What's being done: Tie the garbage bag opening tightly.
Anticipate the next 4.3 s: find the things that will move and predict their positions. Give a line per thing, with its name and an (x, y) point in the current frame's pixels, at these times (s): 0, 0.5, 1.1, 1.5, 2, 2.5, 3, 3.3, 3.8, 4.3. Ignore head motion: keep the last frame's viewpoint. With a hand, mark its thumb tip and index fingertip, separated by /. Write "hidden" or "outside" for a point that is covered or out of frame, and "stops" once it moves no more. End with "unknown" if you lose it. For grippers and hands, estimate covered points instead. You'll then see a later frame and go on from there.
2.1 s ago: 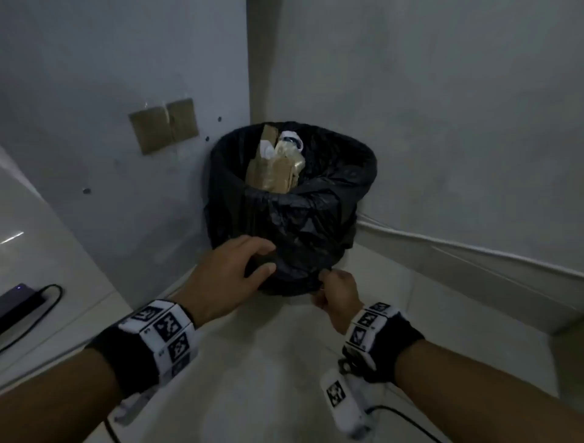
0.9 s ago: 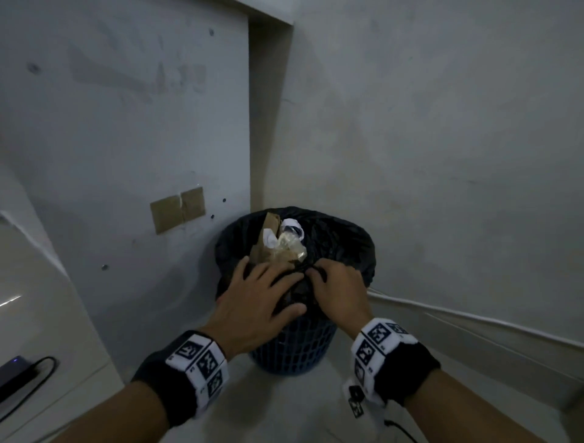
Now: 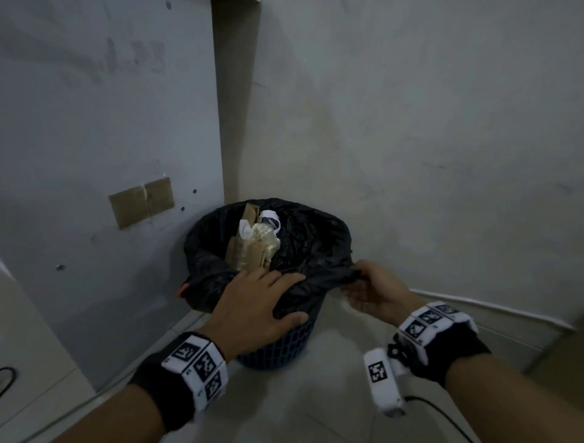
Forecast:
black garbage bag with red drawstring: (274, 251) (263, 258) (243, 251) (244, 254) (238, 256) (234, 255) (231, 251) (232, 262) (235, 265) (221, 253)
blue plastic mesh trash can: (281, 343) (265, 338) (247, 336) (245, 336) (256, 346) (243, 340) (245, 355) (255, 357) (238, 352) (218, 348)
left hand: (308, 313)/(301, 276) (265, 278)/(258, 294) (262, 278)/(259, 249) (239, 258)/(230, 278) (284, 283)/(282, 256) (232, 259)/(232, 273) (262, 265)/(263, 242) (272, 296)/(274, 280) (224, 292)/(216, 310) (187, 276)/(196, 261)
right hand: (349, 268)/(347, 277) (317, 251)/(313, 246) (291, 231)/(287, 238) (310, 226)/(309, 220) (319, 273)/(310, 272) (302, 219)/(313, 210) (271, 274)/(278, 294) (323, 240)/(330, 240) (331, 223)/(339, 220) (256, 276)/(259, 290)

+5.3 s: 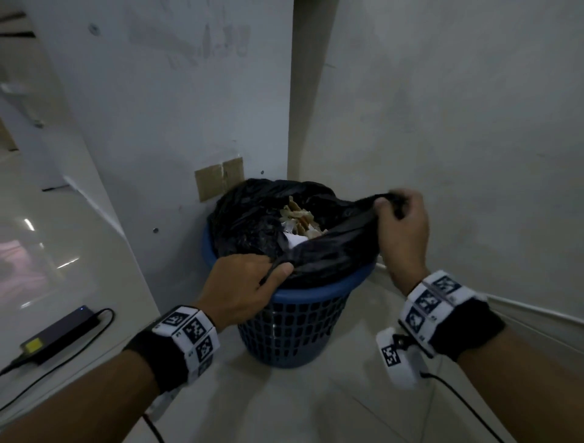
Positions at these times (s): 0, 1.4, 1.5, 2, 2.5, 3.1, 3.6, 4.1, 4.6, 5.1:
black garbage bag with red drawstring: (292, 236) (322, 240) (316, 238) (320, 248) (334, 249) (338, 218) (333, 237) (325, 236) (301, 225) (313, 231)
blue plastic mesh trash can: (292, 324) (312, 336) (310, 333) stops
left hand: (287, 260)/(260, 289) (312, 271)/(290, 292) (300, 265)/(284, 283) (316, 219)/(306, 236) (365, 178)/(371, 219) (461, 137)/(449, 161) (372, 217)/(347, 234) (324, 201)/(318, 192) (259, 251)/(232, 220) (241, 228)/(234, 208)
right hand: (379, 198)/(387, 193) (411, 246)/(412, 241) (408, 239)/(407, 237) (338, 238)/(335, 241) (372, 187)/(361, 207) (440, 140)/(438, 151) (512, 180)/(531, 185) (445, 203)/(438, 196) (299, 261)/(291, 242) (325, 254)/(334, 247)

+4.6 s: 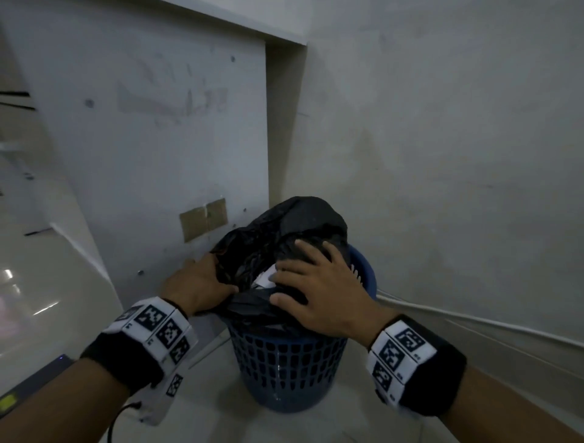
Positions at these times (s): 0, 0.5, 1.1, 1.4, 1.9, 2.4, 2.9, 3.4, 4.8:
black garbage bag with red drawstring: (278, 260) (289, 265) (296, 274) (292, 282) (290, 281) (285, 287) (288, 277) (285, 290) (320, 285)
left hand: (241, 287)/(215, 258) (223, 266)/(215, 248) (274, 232)/(275, 236) (264, 221)/(272, 232) (274, 230)/(280, 237) (274, 210)/(285, 210) (222, 187)/(236, 193) (259, 200)/(278, 214) (343, 241)/(354, 247)
right hand: (275, 296)/(269, 277) (299, 287)/(310, 279) (265, 249)/(268, 216) (264, 238)/(275, 252) (273, 241)/(285, 241) (250, 240)/(251, 210) (284, 243)/(291, 260) (278, 243)/(280, 247) (350, 242)/(345, 240)

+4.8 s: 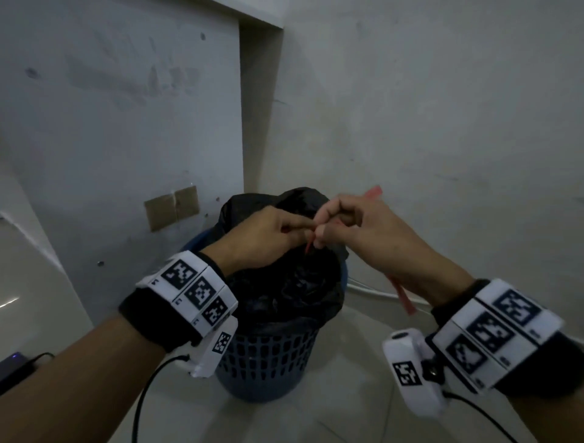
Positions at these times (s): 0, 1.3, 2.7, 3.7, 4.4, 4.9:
black garbage bag with red drawstring: (287, 274) (285, 273) (272, 270) (273, 270) (272, 260) (279, 265)
left hand: (313, 230)/(324, 236) (275, 202)/(290, 220) (273, 223)/(272, 216) (274, 238)/(266, 253) (180, 217)/(178, 215) (257, 192)/(265, 188)
right hand: (318, 231)/(313, 228) (326, 174)/(323, 155) (295, 209)/(297, 241) (293, 232)/(317, 255) (346, 226)/(364, 241) (342, 174)/(299, 191)

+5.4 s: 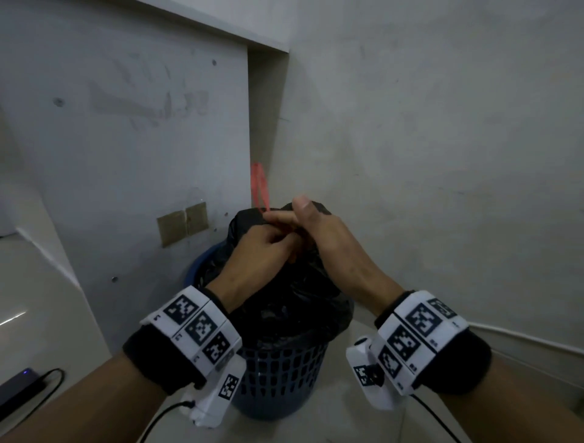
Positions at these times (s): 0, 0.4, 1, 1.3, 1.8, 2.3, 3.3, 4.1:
black garbage bag with red drawstring: (290, 283) (282, 282) (284, 282) (285, 279) (286, 280) (283, 271) (278, 283) (268, 284)
left hand: (301, 229)/(304, 256) (269, 199)/(287, 221) (286, 235)/(280, 234) (276, 239)/(290, 227) (287, 254)/(297, 244) (244, 260)/(233, 278) (277, 250)/(291, 270) (266, 234)/(274, 260)
right hand: (300, 197)/(264, 215) (299, 217)/(289, 226) (300, 222)/(306, 236) (304, 219)/(316, 249) (289, 246)/(288, 268) (330, 251)/(350, 276) (269, 279)/(273, 269) (272, 284)/(285, 274)

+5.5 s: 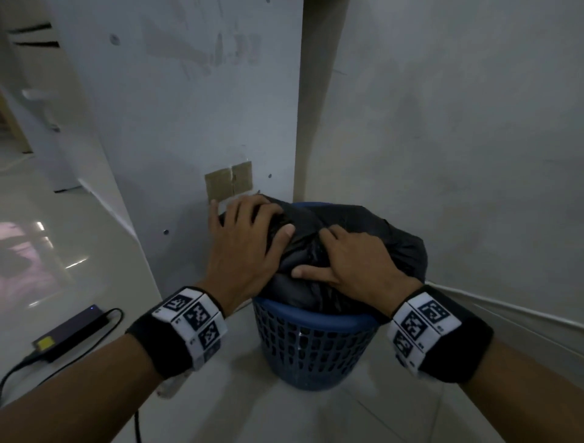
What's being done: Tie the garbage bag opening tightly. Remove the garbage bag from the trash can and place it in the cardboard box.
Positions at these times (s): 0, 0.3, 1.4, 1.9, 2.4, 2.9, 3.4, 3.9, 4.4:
black garbage bag with red drawstring: (315, 256) (307, 258) (319, 175) (352, 94) outside hidden hidden hidden hidden
left hand: (288, 224)/(278, 216) (260, 219)/(215, 203) (249, 192)/(288, 207) unknown
right hand: (293, 274)/(321, 243) (276, 276)/(293, 216) (334, 147)/(323, 174) (392, 44)/(370, 85) outside unknown

